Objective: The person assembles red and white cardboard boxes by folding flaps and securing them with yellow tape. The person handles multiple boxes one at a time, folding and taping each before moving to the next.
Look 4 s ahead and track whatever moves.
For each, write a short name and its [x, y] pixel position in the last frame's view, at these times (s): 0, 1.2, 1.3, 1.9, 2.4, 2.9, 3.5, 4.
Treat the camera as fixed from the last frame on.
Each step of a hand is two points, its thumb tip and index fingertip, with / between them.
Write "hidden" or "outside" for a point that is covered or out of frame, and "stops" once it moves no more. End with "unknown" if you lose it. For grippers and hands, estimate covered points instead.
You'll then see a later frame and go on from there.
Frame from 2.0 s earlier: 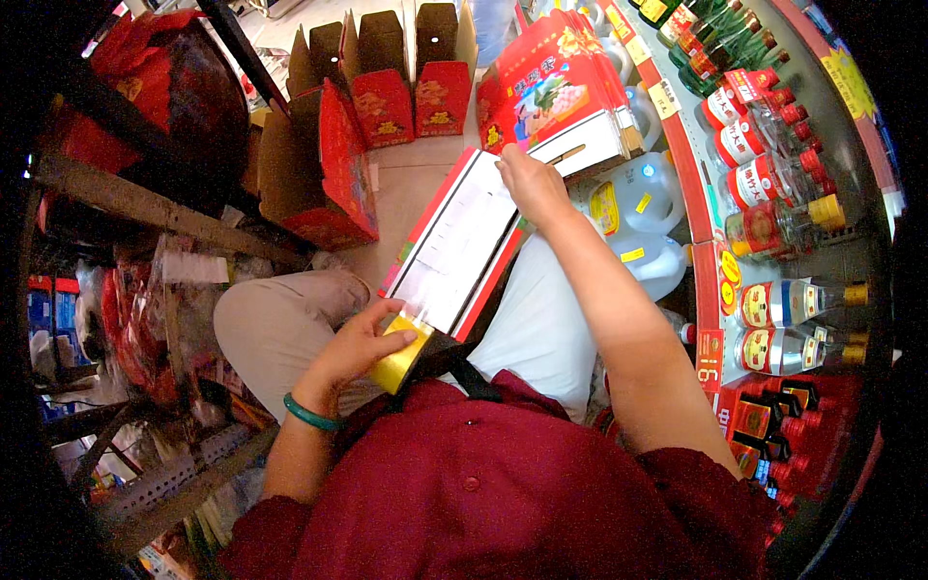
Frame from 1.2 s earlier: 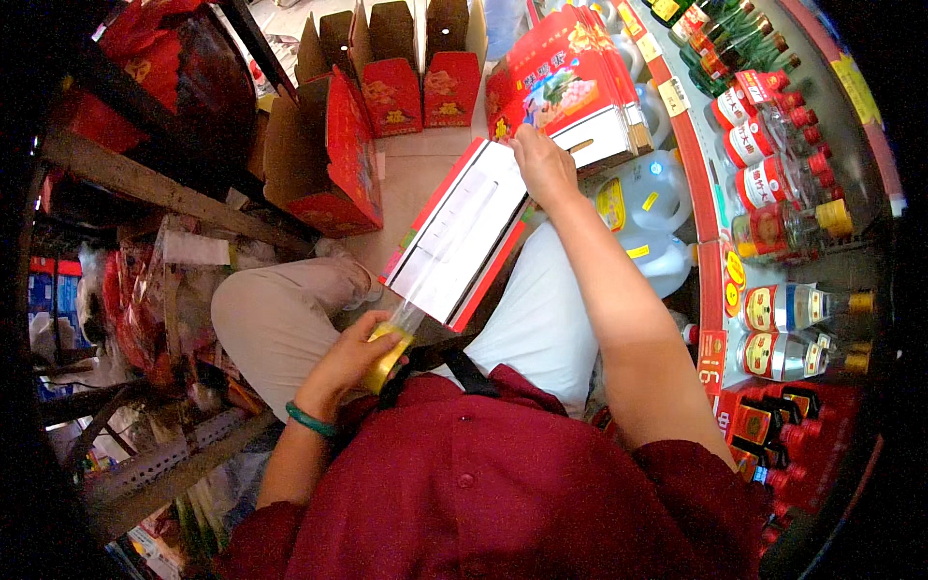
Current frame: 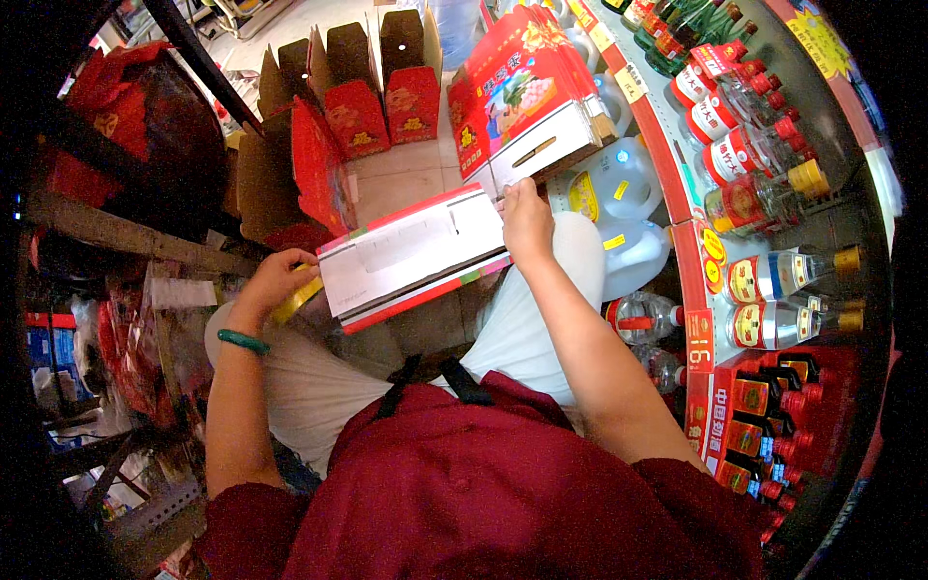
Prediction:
yellow tape roll: [299, 302] [303, 313] [301, 313] [303, 312] [310, 327] [311, 322] [328, 307] [329, 312]
left hand: [318, 271]/[314, 268] [321, 279]/[314, 281] [320, 280]/[313, 283] [321, 277]/[312, 280] [325, 292]/[315, 297] [314, 283]/[316, 288] [324, 279]/[326, 283] [330, 291]/[331, 290]
right hand: [508, 189]/[517, 194] [489, 197]/[495, 208] [487, 203]/[491, 214] [403, 230]/[391, 197] [380, 237]/[383, 194] [383, 236]/[388, 204] [390, 223]/[391, 203] [392, 219]/[394, 199]

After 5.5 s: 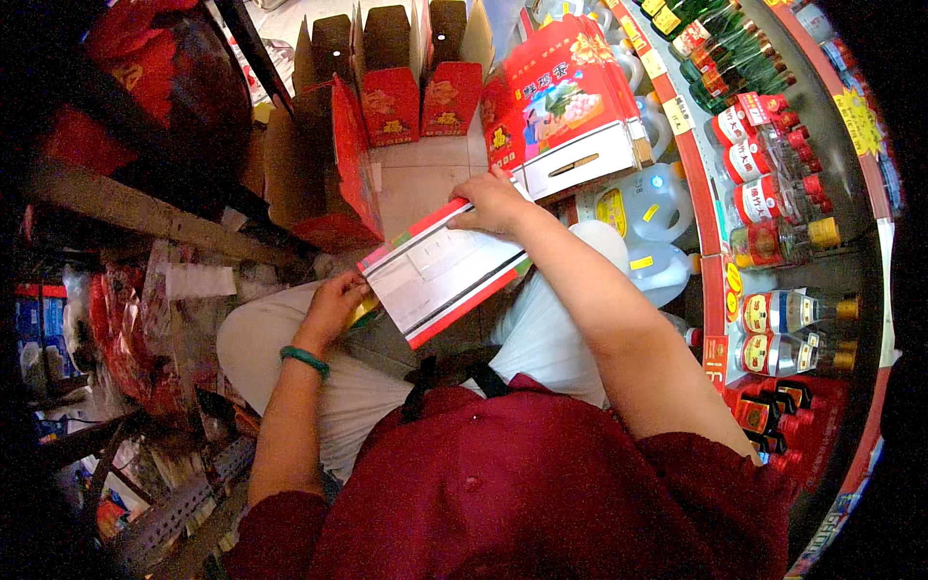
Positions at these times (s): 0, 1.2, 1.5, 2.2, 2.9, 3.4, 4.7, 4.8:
red and white cardboard box: [445, 265] [450, 261] [456, 265] [459, 258] [450, 190] [449, 182] [436, 178] [436, 178]
yellow tape roll: [361, 309] [362, 315] [364, 316] [365, 318] [387, 282] [379, 283] stops
left hand: [366, 289]/[364, 287] [367, 288]/[365, 287] [369, 293]/[367, 293] [371, 290]/[372, 286] [390, 242]/[390, 245] stops
right hand: [452, 230]/[457, 206] [439, 231]/[444, 208] [424, 250]/[430, 219] [505, 198]/[528, 188] [476, 130]/[495, 115] [416, 199]/[427, 155] [724, 213]/[725, 212] [723, 213]/[724, 212]

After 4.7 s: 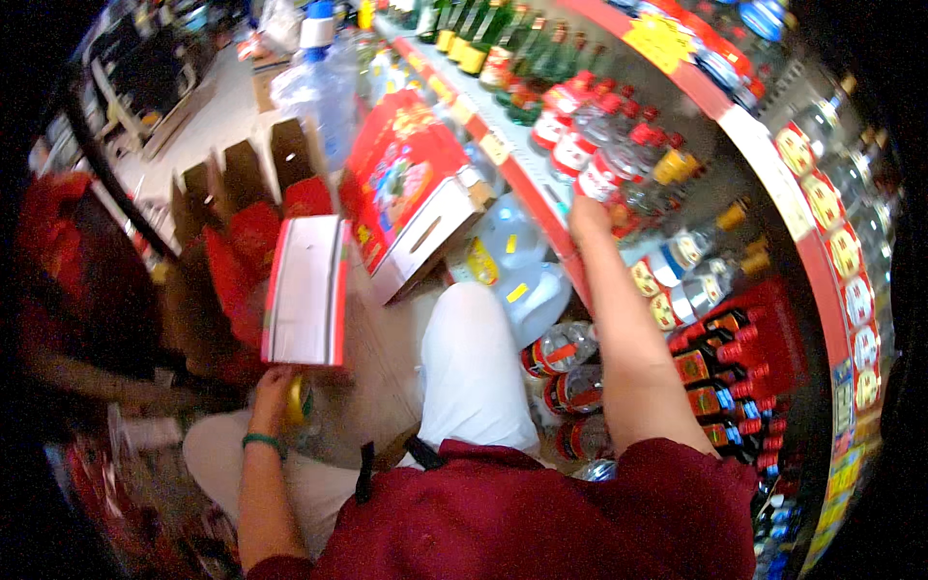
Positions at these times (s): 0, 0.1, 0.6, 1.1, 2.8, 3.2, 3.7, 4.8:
yellow tape roll: [297, 402] [296, 403] [305, 401] [309, 396] [310, 399] [305, 423] [312, 422] [336, 411]
small knife with teal handle: [563, 209] [563, 209] [539, 169] [301, 364] hidden hidden [318, 371] [339, 366]
left hand: [293, 371]/[294, 371] [293, 371]/[296, 371] [300, 367]/[303, 368] [300, 366]/[303, 366] [301, 367]/[304, 365] [305, 389]/[307, 393] [308, 388]/[312, 390] [343, 391]/[335, 379]
right hand: [578, 211]/[580, 209] [578, 212]/[580, 210] [537, 184]/[544, 173] [305, 370]/[305, 357] [301, 367]/[298, 341] [302, 360]/[295, 343] [308, 389]/[315, 377] [333, 383]/[333, 375]

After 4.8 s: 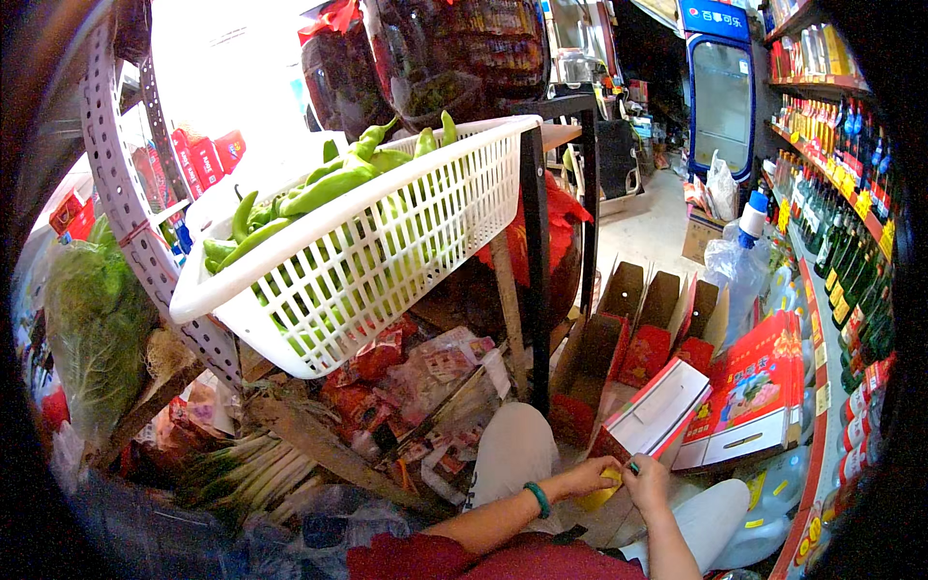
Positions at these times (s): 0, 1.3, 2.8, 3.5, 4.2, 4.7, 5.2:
small knife with teal handle: [634, 467] [682, 455] [755, 361] [743, 344] [722, 343] [715, 362] [697, 383]
left hand: [618, 482]/[619, 472] [618, 491]/[623, 474] [606, 498]/[617, 484] [603, 492]/[612, 477] [604, 472]/[604, 481] [609, 469]/[607, 478] [602, 474]/[598, 479]
right hand: [625, 471]/[629, 467] [678, 455]/[685, 452] [747, 364]/[753, 366] [734, 348]/[739, 353] [711, 349]/[721, 353] [704, 363]/[713, 368] [686, 385]/[692, 391]

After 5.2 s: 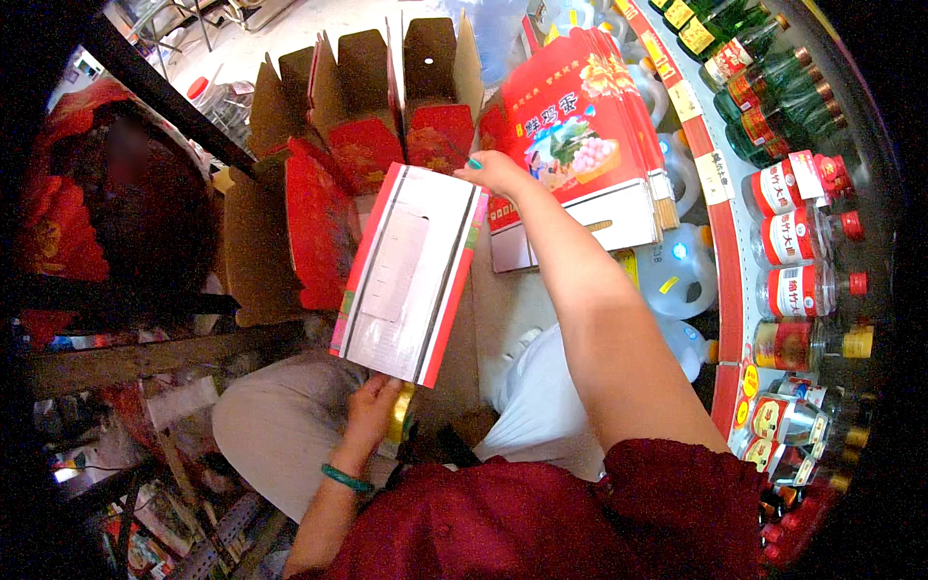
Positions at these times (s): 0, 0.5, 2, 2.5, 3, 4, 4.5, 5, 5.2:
red and white cardboard box: [409, 274] [415, 278] [410, 299] [398, 290] [416, 305] [393, 330] [382, 333] [363, 366] [362, 371]
yellow tape roll: [399, 413] [405, 413] [417, 376] [408, 399] [414, 392] [395, 410] [405, 394] [416, 382] [415, 382]
small knife with teal handle: [473, 164] [470, 180] [438, 192] [442, 179] [393, 295] [384, 291] [381, 290] [414, 278] hidden
left hand: [398, 381]/[400, 378] [406, 385]/[406, 385] [419, 348]/[427, 350] [406, 367]/[408, 363] [416, 361]/[415, 356] [396, 392]/[402, 380] [410, 361]/[410, 357] [422, 354]/[422, 353] [422, 351]/[424, 350]
right hand: [455, 174]/[470, 176] [460, 194]/[471, 206] [447, 190]/[445, 184] [434, 171]/[440, 168] [389, 294]/[388, 281] [381, 297]/[381, 284] [377, 292]/[378, 280] [392, 285]/[402, 270] [408, 338]/[430, 319]

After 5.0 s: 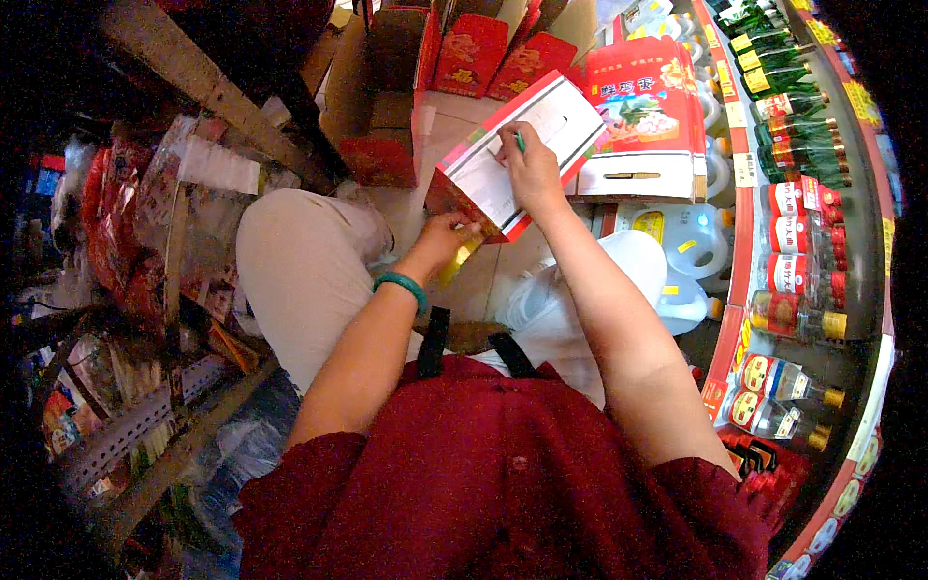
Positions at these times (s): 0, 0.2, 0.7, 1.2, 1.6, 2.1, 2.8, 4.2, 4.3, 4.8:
yellow tape roll: [460, 255] [458, 256] [460, 257] [458, 257] [458, 256] [456, 257] [451, 252] [434, 280] stops
small knife with teal handle: [519, 141] hidden hidden hidden hidden hidden [526, 212] [714, 222] [745, 243] hidden
left hand: [478, 226]/[474, 229] [478, 224]/[475, 227] [476, 228]/[476, 229] [472, 230]/[474, 228] [471, 229]/[473, 228] [469, 232]/[471, 230] [460, 227]/[460, 225] [455, 256]/[452, 261] [458, 258]/[454, 263] [461, 263]/[456, 267]
right hand: [502, 137]/[506, 134] [503, 185]/[516, 183] [493, 237]/[503, 230] [488, 232]/[498, 228] [485, 231]/[494, 226] [491, 232]/[494, 227] [521, 230]/[537, 214] [710, 229]/[719, 222] [734, 243]/[743, 233] [686, 212]/[695, 196]

